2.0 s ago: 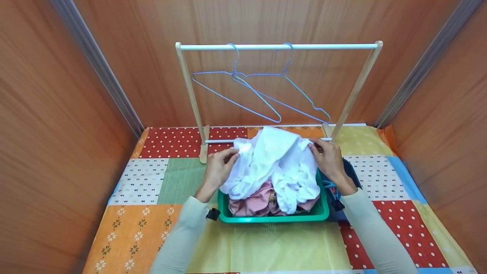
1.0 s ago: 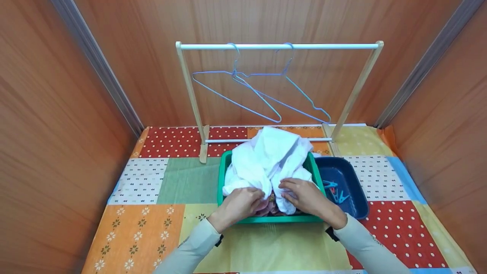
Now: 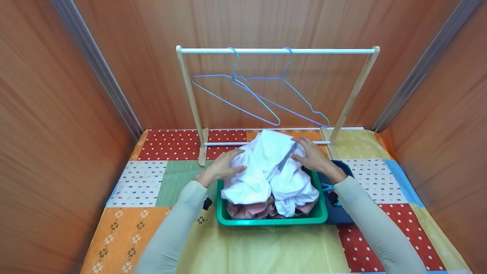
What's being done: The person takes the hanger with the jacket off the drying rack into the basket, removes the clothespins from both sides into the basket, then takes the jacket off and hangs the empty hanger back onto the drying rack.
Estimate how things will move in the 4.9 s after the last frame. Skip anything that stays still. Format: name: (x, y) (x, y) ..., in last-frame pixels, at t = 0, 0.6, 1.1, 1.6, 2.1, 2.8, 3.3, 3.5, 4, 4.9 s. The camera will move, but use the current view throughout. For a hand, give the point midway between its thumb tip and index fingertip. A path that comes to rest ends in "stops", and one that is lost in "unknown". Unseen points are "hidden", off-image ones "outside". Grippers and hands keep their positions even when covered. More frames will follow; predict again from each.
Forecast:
left hand: (242, 161) (243, 167) (246, 173) (248, 183) (248, 180) (251, 198) (256, 203) (257, 204) (253, 204) (248, 180)
right hand: (287, 148) (285, 137) (281, 145) (277, 157) (272, 177) (270, 196) (270, 202) (271, 202) (271, 202) (275, 183)

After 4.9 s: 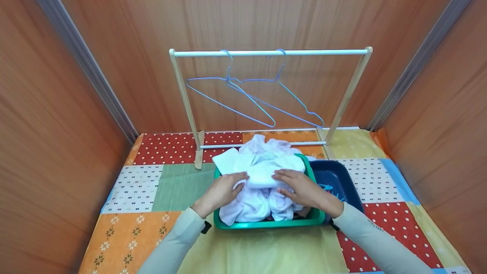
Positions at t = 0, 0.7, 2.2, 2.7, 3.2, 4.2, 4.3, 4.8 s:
left hand: (244, 183) (235, 162) (236, 160) (234, 151) (238, 153) (247, 193) (249, 200) (248, 198)
right hand: (272, 185) (285, 148) (282, 155) (285, 149) (286, 145) (278, 186) (277, 195) (278, 192)

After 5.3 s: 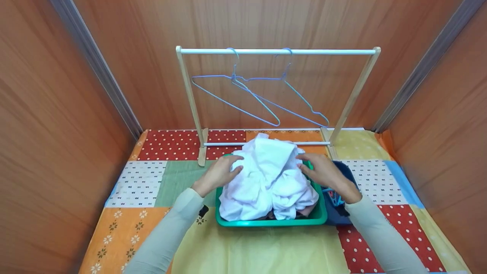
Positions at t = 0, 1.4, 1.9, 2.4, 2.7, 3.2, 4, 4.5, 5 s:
left hand: (241, 165) (250, 154) (248, 150) (249, 147) (248, 151) (248, 168) (245, 193) (256, 215) (253, 214)
right hand: (293, 162) (290, 152) (290, 147) (291, 143) (291, 144) (291, 153) (276, 194) (276, 206) (272, 207)

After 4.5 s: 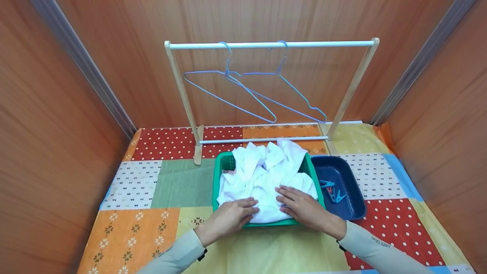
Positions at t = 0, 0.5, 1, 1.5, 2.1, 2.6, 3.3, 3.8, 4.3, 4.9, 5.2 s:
left hand: (254, 214) (250, 213) (254, 207) (249, 168) (255, 154) (255, 155) (251, 155) (249, 153) (252, 158) (255, 180) (257, 187)
right hand: (273, 205) (270, 206) (272, 199) (280, 161) (272, 151) (270, 154) (276, 153) (278, 149) (281, 151) (279, 170) (273, 183)

